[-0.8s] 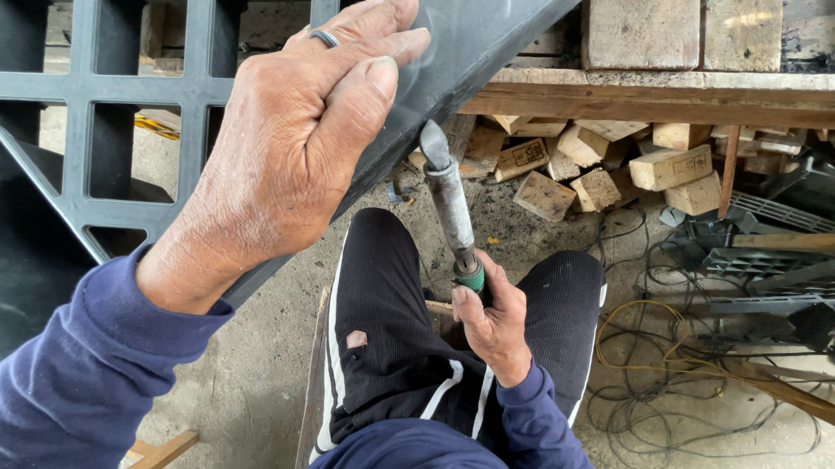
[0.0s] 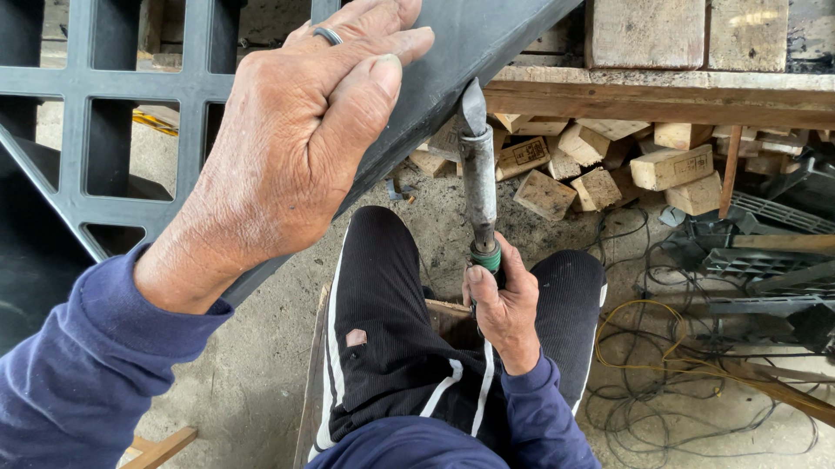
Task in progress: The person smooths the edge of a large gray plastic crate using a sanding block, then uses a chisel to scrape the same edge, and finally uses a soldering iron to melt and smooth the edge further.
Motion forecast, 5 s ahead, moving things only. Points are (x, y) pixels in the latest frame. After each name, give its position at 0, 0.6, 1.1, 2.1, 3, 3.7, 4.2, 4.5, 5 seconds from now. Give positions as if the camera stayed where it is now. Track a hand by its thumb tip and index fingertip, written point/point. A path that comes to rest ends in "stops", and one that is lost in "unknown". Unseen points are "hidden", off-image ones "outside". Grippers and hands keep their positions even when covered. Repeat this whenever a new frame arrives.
large gray plastic lattice crate: (183, 104) (182, 104) (184, 104) (185, 99) (184, 94) (177, 74) hidden hidden hidden
soldering iron with green handle: (481, 202) (465, 223) (481, 208) (494, 213) (524, 190) (549, 215) (726, 284) outside outside
left hand: (384, 71)/(420, 31) (381, 72)/(422, 29) (386, 75)/(423, 36) (397, 95)/(429, 47) (423, 105)/(447, 55) (468, 204)/(511, 74) (597, 100)/outside outside unknown
right hand: (474, 269)/(484, 231) (472, 292)/(482, 252) (478, 278)/(492, 237) (485, 284)/(496, 246) (501, 271)/(515, 232) (516, 284)/(522, 251) (639, 338)/(646, 297) outside outside

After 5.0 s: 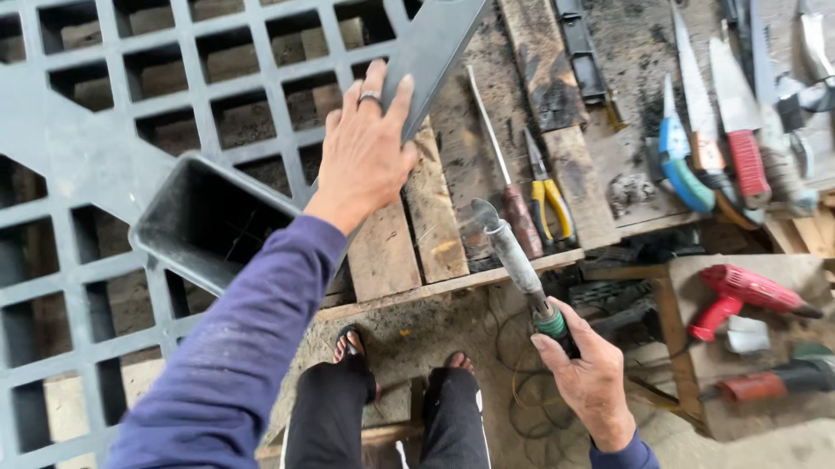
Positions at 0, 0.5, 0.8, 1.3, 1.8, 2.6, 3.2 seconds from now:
large gray plastic lattice crate: (157, 163) (157, 163) (157, 163) (157, 163) (219, 135) (154, 202) (102, 202)
soldering iron with green handle: (524, 280) (661, 209) (731, 168) outside outside (777, 1) hidden
left hand: (404, 147)/(402, 77) (405, 138)/(406, 52) (457, 125)/(441, 45) (502, 100)/(476, 15) (494, 126)/(468, 49) (409, 218)/(387, 215) (222, 209)/(251, 235)
right hand: (539, 335)/(558, 298) (636, 308)/(659, 272) (673, 273)/(687, 243) (770, 84)/(806, 46) (718, 69)/(770, 16) (551, 7)/outside outside

